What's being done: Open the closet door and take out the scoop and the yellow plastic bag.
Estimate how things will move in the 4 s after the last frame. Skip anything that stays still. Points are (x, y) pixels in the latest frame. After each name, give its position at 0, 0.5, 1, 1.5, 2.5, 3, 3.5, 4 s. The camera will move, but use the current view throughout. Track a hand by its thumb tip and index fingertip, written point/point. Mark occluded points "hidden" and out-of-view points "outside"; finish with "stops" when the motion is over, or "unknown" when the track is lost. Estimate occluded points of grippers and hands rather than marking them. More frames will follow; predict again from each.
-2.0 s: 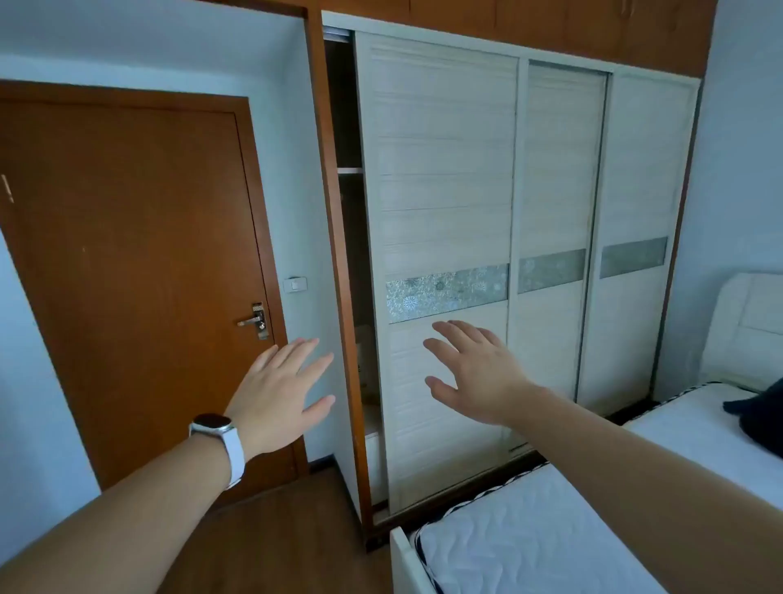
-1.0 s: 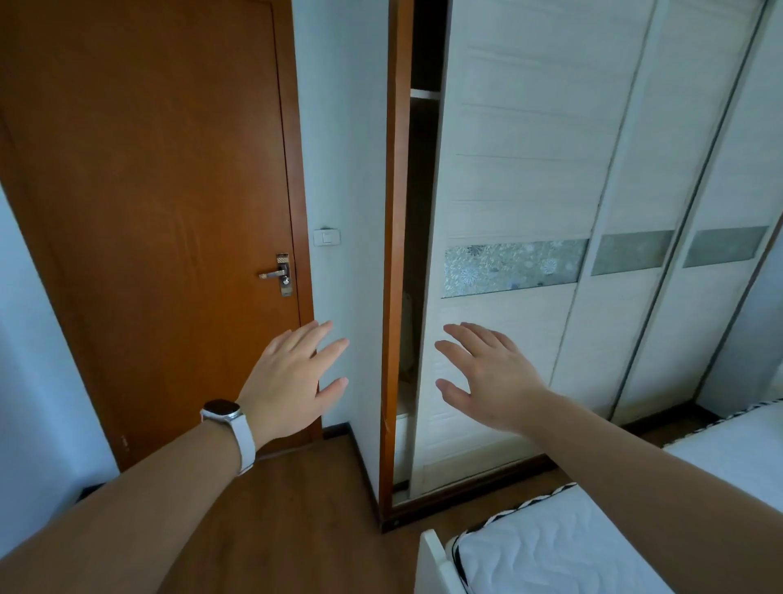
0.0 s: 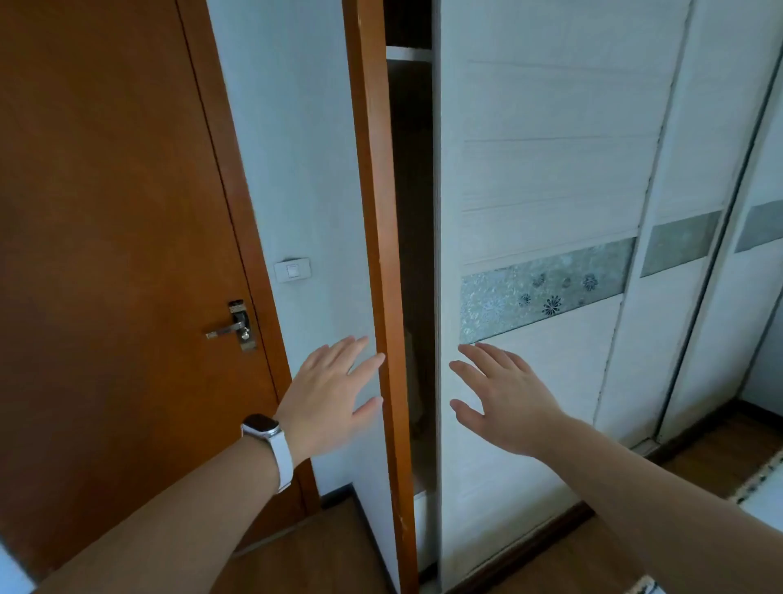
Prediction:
white sliding closet door: (547, 290) (547, 290) (548, 282) (549, 286) (598, 274) (626, 267) (652, 259) (674, 249)
left hand: (385, 391)/(384, 351) (461, 280)/(456, 237) (447, 256)/(447, 199) (448, 249)/(452, 202) (510, 248)/(513, 208) (554, 242)/(558, 197) (589, 235)/(594, 192) (611, 229)/(620, 186)
right hand: (455, 401)/(458, 373) (476, 343)/(476, 321) (447, 294)/(460, 257) (439, 296)/(461, 250) (501, 278)/(523, 239) (542, 265)/(566, 228) (575, 258)/(599, 226) (600, 250)/(625, 218)

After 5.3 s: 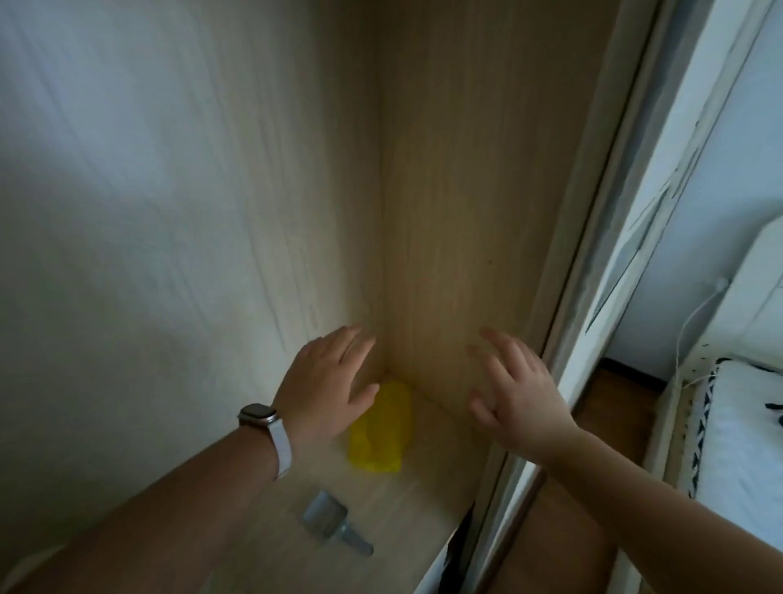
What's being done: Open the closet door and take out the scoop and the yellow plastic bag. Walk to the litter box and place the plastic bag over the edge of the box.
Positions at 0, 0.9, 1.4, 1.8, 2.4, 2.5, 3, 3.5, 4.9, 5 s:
gray slotted litter scoop: (333, 522) (333, 522) (333, 522) (331, 521) (341, 535) (338, 541) (297, 567) (288, 593) hidden hidden
yellow plastic bag: (380, 429) (380, 429) (380, 429) (380, 429) (388, 480) (386, 485) (368, 537) outside hidden hidden
left hand: (377, 384)/(369, 342) (319, 536)/(295, 519) (350, 534)/(334, 537) (360, 533)/(356, 546) (353, 568)/(352, 565) (349, 572)/(344, 565) outside outside unknown
right hand: (471, 390)/(472, 349) (386, 468)/(389, 453) (381, 471)/(381, 453) (389, 476)/(380, 453) (393, 526)/(393, 527) (394, 528)/(391, 529) (384, 540)/(378, 541) (350, 588)/(344, 593) unknown

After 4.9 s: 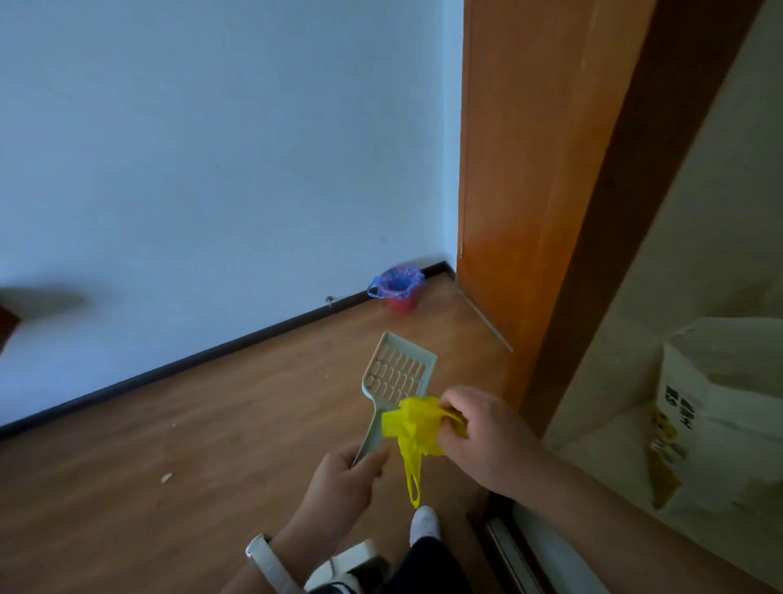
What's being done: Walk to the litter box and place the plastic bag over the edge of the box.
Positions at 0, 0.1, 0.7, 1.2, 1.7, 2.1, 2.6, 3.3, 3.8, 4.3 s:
gray slotted litter scoop: (391, 386) (385, 367) (366, 248) (303, 198) (230, 189) (183, 202) (48, 277) outside outside outside
yellow plastic bag: (420, 429) (406, 409) (369, 255) (313, 209) (254, 191) (227, 175) (103, 228) outside outside outside
left hand: (388, 451)/(379, 477) (380, 431)/(374, 453) (357, 280)/(346, 293) (298, 224)/(288, 239) (239, 214)/(233, 227) (203, 231)/(203, 233) (87, 296)/(90, 308) outside outside outside
right hand: (440, 420)/(450, 427) (430, 400)/(441, 406) (387, 262)/(393, 265) (337, 215)/(340, 215) (276, 204)/(279, 203) (244, 200)/(246, 199) (128, 249)/(135, 248) outside outside outside

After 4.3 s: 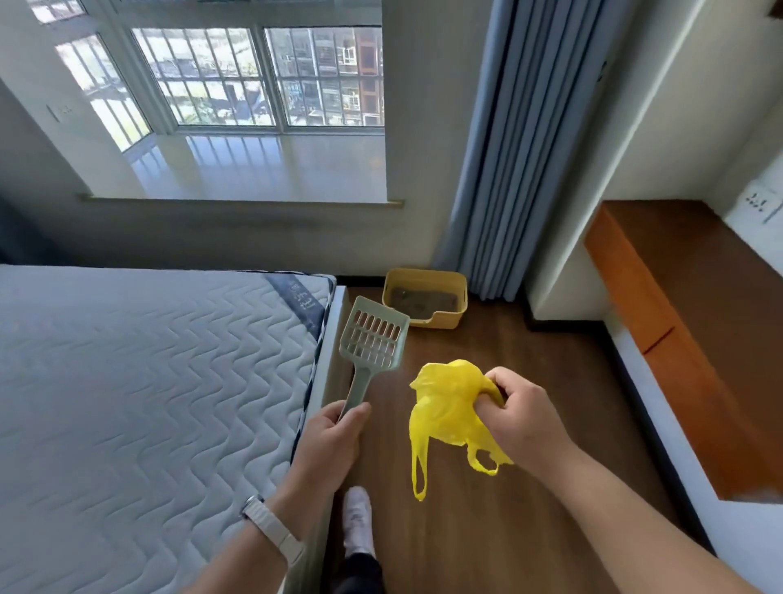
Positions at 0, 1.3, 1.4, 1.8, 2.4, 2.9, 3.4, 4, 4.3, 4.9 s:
gray slotted litter scoop: (369, 350) (406, 184) (414, 182) (416, 216) (411, 273) (418, 303) (412, 313) (416, 300) stops
yellow plastic bag: (450, 407) (458, 219) (466, 219) (462, 233) (439, 289) (435, 304) (438, 308) (432, 297) stops
left hand: (368, 407)/(349, 433) (407, 204)/(402, 207) (416, 202)/(414, 204) (418, 231)/(416, 232) (410, 287)/(407, 290) (421, 314)/(419, 318) (414, 322)/(414, 325) (423, 303)/(418, 292) (429, 297)/(426, 300) (429, 296)/(423, 301)
right hand: (476, 392)/(486, 409) (474, 219)/(477, 218) (480, 220)/(482, 218) (470, 236)/(472, 236) (444, 289)/(444, 291) (442, 302)/(443, 304) (446, 305)/(446, 306) (436, 295)/(435, 297) (443, 293)/(441, 294) (449, 285)/(450, 285)

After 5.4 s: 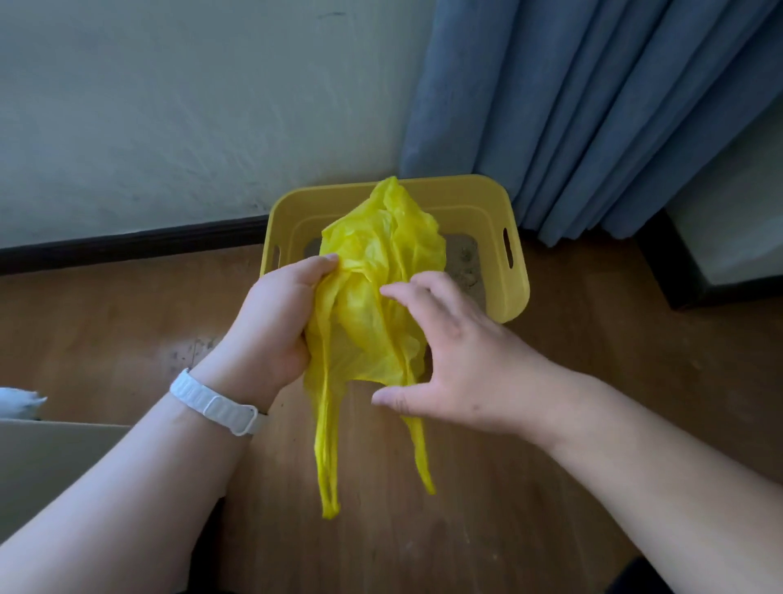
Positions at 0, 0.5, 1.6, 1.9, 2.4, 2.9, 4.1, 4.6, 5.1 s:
yellow plastic bag: (374, 294) (391, 281) (383, 362) (366, 341) (383, 338) (401, 347) (393, 421) (373, 395) (362, 386)
left hand: (344, 260)/(351, 266) (367, 317)/(366, 300) (394, 352)/(385, 351) (351, 316)/(372, 310) (333, 308)/(317, 272) (361, 392)/(362, 353) (334, 465)/(352, 404) (323, 396)/(328, 369) (305, 334)/(294, 320)
right hand: (376, 391)/(380, 290) (459, 306)/(444, 304) (400, 353)/(412, 280) (450, 321)/(410, 250) (470, 318)/(427, 286) (489, 307)/(466, 286) (451, 453)/(426, 384) (429, 428)/(408, 374) (413, 418)/(400, 364)

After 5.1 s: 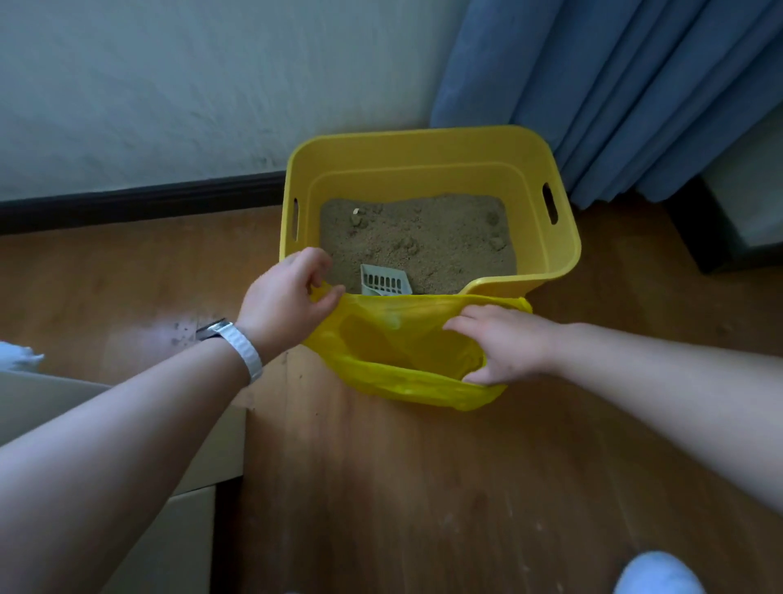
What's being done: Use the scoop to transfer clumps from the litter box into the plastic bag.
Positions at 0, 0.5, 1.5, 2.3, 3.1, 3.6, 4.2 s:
gray slotted litter scoop: (387, 287) (387, 287) (393, 238) (451, 278) (400, 294) (377, 295) (399, 257)
yellow plastic bag: (404, 347) (400, 374) (360, 395) (329, 414) (310, 415) (311, 417) (323, 400)
left hand: (341, 288)/(328, 274) (333, 292)/(328, 295) (343, 285)/(328, 290) (329, 309)/(323, 312) (330, 307)/(324, 315) (332, 310)/(326, 314) (336, 278)/(331, 288)
right hand: (461, 380)/(441, 325) (406, 282)/(410, 288) (427, 249)/(436, 254) (481, 274)/(491, 281) (425, 297)/(431, 299) (395, 300)/(398, 299) (426, 280)/(430, 280)

